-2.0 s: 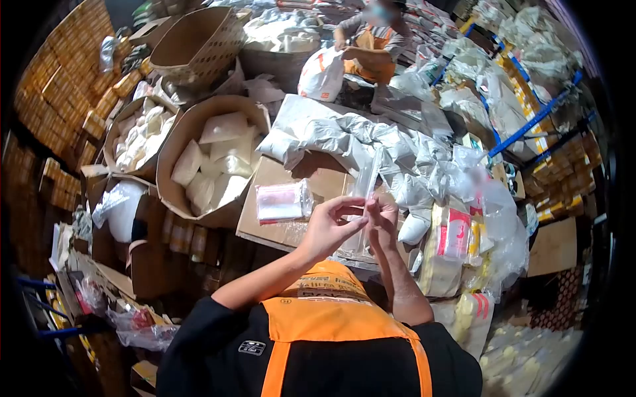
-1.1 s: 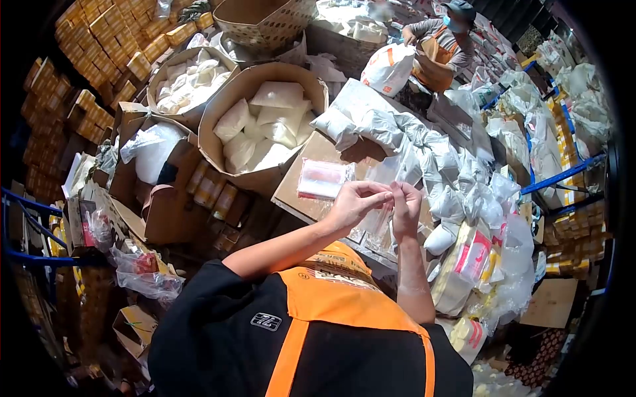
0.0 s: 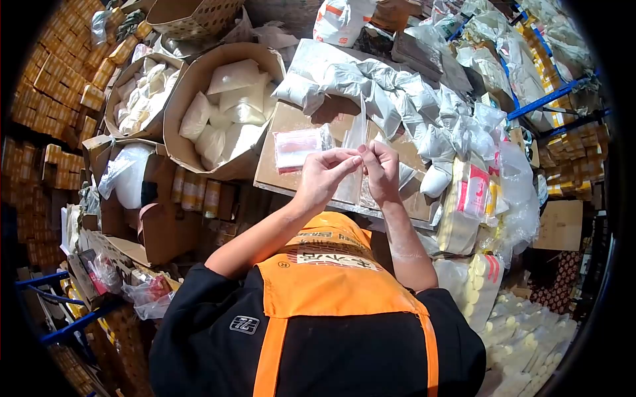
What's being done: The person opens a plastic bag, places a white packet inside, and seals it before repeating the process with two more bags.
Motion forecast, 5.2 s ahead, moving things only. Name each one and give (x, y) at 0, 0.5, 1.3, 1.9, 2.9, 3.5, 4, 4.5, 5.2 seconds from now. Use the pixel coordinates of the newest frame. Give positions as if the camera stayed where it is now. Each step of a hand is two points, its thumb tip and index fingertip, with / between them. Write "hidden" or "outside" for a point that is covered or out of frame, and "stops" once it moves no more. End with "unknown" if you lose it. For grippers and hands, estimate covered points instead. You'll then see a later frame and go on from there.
clear zip bag with red seal line: (357, 137) (360, 135) (365, 130) (359, 142) (363, 143) (356, 136) (335, 136) (342, 137) (361, 151)
left hand: (356, 160)/(361, 161) (357, 156)/(363, 158) (352, 149)/(355, 153) (356, 168)/(360, 165) (360, 165)/(367, 163) (363, 169)/(359, 168) (367, 159)/(359, 172) (361, 155)/(358, 171) (371, 175)/(356, 188)
right hand: (362, 147)/(365, 166) (361, 144)/(362, 162) (361, 142)/(356, 155) (364, 154)/(365, 167) (367, 158)/(370, 167) (365, 161)/(366, 167) (366, 169)/(367, 171) (364, 165)/(359, 172) (369, 184)/(370, 195)

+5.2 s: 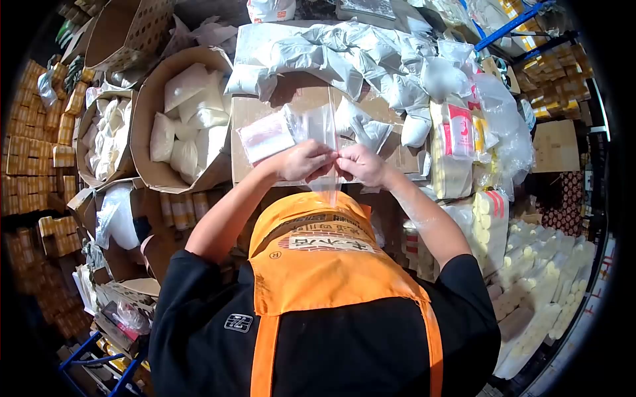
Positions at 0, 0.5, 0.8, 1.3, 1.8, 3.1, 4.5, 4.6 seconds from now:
clear zip bag with red seal line: (318, 131) (325, 119) (331, 108) (369, 108) (394, 119) (303, 121) (325, 143) (319, 149)
white powder packet: (362, 126) (362, 126) (362, 126) (362, 126) (362, 126) (362, 126) (381, 92) (367, 106)
left hand: (336, 154)/(324, 172) (337, 137)/(328, 155) (352, 141)/(346, 147) (362, 131)/(353, 138) (380, 128)/(370, 135) (283, 125)/(279, 114) (296, 149)/(301, 150) (297, 157)/(301, 158)
right hand: (337, 163)/(342, 173) (361, 128)/(367, 134) (352, 145)/(345, 132) (362, 126)/(355, 107) (389, 124)/(390, 103) (363, 124)/(342, 126) (385, 98)/(394, 88) (370, 106)/(372, 96)

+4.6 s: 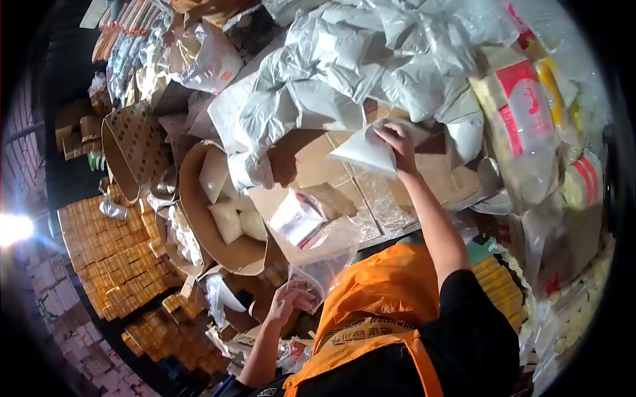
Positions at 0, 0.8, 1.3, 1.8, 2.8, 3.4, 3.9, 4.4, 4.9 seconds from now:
clear zip bag with red seal line: (326, 258) (347, 254) (313, 242) (318, 222) (348, 139) (372, 126) (364, 120) (345, 124) (333, 148)
white powder packet: (376, 149) (369, 133) (363, 206) (389, 203) (365, 189) (377, 167) (384, 152) (377, 155) (390, 179)
left hand: (298, 291)/(306, 283) (324, 282)/(338, 278) (298, 268)/(305, 261) (309, 225)/(301, 217) (373, 185)/(367, 177) (387, 145)/(380, 141) (364, 146)/(360, 142) (354, 155)/(355, 154) (345, 157)/(336, 150)
right hand: (381, 144)/(376, 130) (363, 131)/(355, 121) (367, 195)/(354, 203) (394, 196)/(387, 200) (370, 176)/(360, 169) (395, 187)/(405, 153) (394, 157)/(392, 142) (384, 159)/(377, 140) (384, 169)/(381, 158)

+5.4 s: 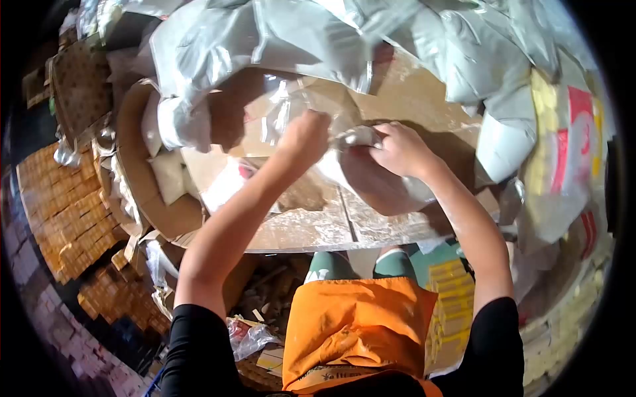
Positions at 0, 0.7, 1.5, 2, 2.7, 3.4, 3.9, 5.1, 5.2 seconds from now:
clear zip bag with red seal line: (303, 111) (328, 111) (378, 117) (369, 145) (376, 246) (362, 313) (363, 251) (351, 234) (348, 237)
white powder packet: (373, 172) (363, 168) (386, 168) (381, 208) (384, 262) (362, 306) (362, 246) (335, 224) (326, 228)
left hand: (325, 130)/(324, 131) (365, 173)/(368, 154) (347, 162)/(350, 157) (361, 188)/(368, 197) (359, 253)/(357, 252) (318, 325)/(316, 339) (334, 267)/(324, 276) (323, 270)/(331, 266) (325, 267)/(334, 264)
right hand: (371, 147)/(371, 142) (384, 144)/(391, 144) (412, 144)/(408, 136) (375, 176)/(366, 173) (376, 283)/(373, 281) (414, 335)/(407, 325) (396, 267)/(417, 255) (341, 230)/(345, 227) (346, 235)/(347, 223)

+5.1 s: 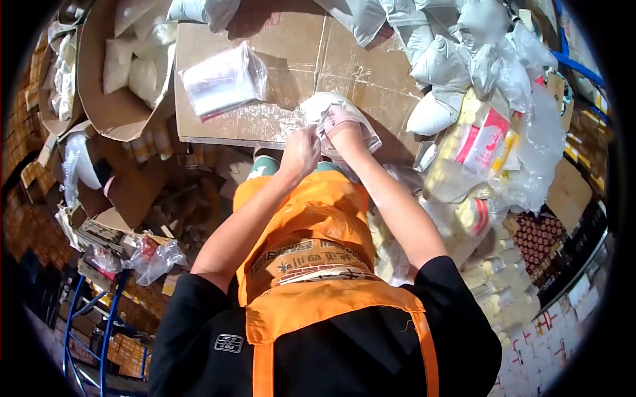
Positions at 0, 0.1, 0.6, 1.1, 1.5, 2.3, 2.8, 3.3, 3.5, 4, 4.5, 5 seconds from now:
clear zip bag with red seal line: (338, 121) (338, 121) (335, 126) (337, 127) (340, 132) (345, 120) (348, 112) (340, 114) (338, 114) (339, 117) (339, 112) (341, 107)
white powder packet: (328, 111) (323, 111) (322, 119) (324, 119) (338, 123) (342, 107) (343, 101) (338, 103) (337, 98) (338, 105) (336, 106) (335, 92)
left hand: (316, 140)/(319, 140) (319, 137)/(322, 138) (337, 142)/(337, 136) (332, 141)/(340, 136) (319, 141)/(329, 130) (334, 135)/(341, 120) (330, 125)/(333, 125) (327, 127)/(330, 125) (325, 131)/(337, 119) (332, 127)/(332, 127) (320, 112)/(322, 120) (356, 120)/(353, 96)
right hand: (325, 120)/(327, 120) (331, 122)/(334, 115) (358, 135)/(362, 132) (338, 120)/(333, 126) (323, 130)/(322, 137) (363, 127)/(367, 124) (358, 130)/(355, 112) (360, 136)/(357, 128) (351, 128)/(347, 122) (353, 129)/(353, 129) (362, 108)/(352, 112) (358, 100)/(349, 98)

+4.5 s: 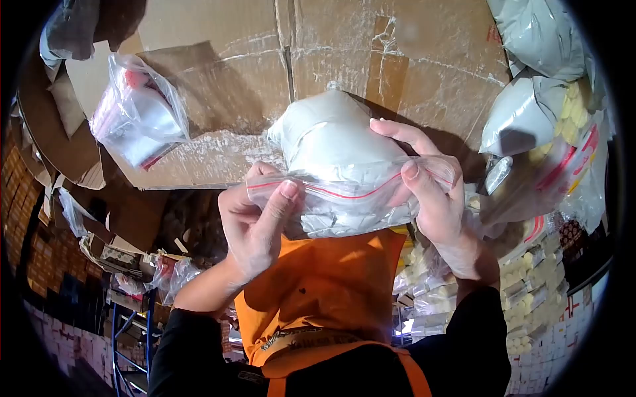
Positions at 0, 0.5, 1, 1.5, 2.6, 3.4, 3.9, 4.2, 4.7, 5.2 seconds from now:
clear zip bag with red seal line: (343, 174) (347, 167) (397, 169) (393, 171) (388, 159) (376, 158) (384, 138) (418, 149) (332, 157) (339, 149)
white powder packet: (336, 154) (325, 119) (366, 129) (371, 156) (369, 166) (357, 170) (365, 152) (350, 150) (327, 146) (338, 137)
left hand: (291, 183)/(302, 200) (390, 198)/(383, 131) (385, 177)/(380, 158) (379, 165)/(363, 162) (362, 145)/(345, 146) (360, 137)/(341, 139) (387, 141)/(372, 123) (392, 143)/(386, 130) (262, 188)/(243, 191) (238, 196)/(229, 165)
right hand: (408, 163)/(381, 159) (397, 137)/(370, 125) (448, 133)/(381, 123) (436, 151)/(439, 136) (432, 120)/(430, 116) (398, 134)/(401, 128) (434, 127)/(444, 141) (437, 121)/(446, 127) (447, 117)/(450, 112) (460, 114)/(453, 107)

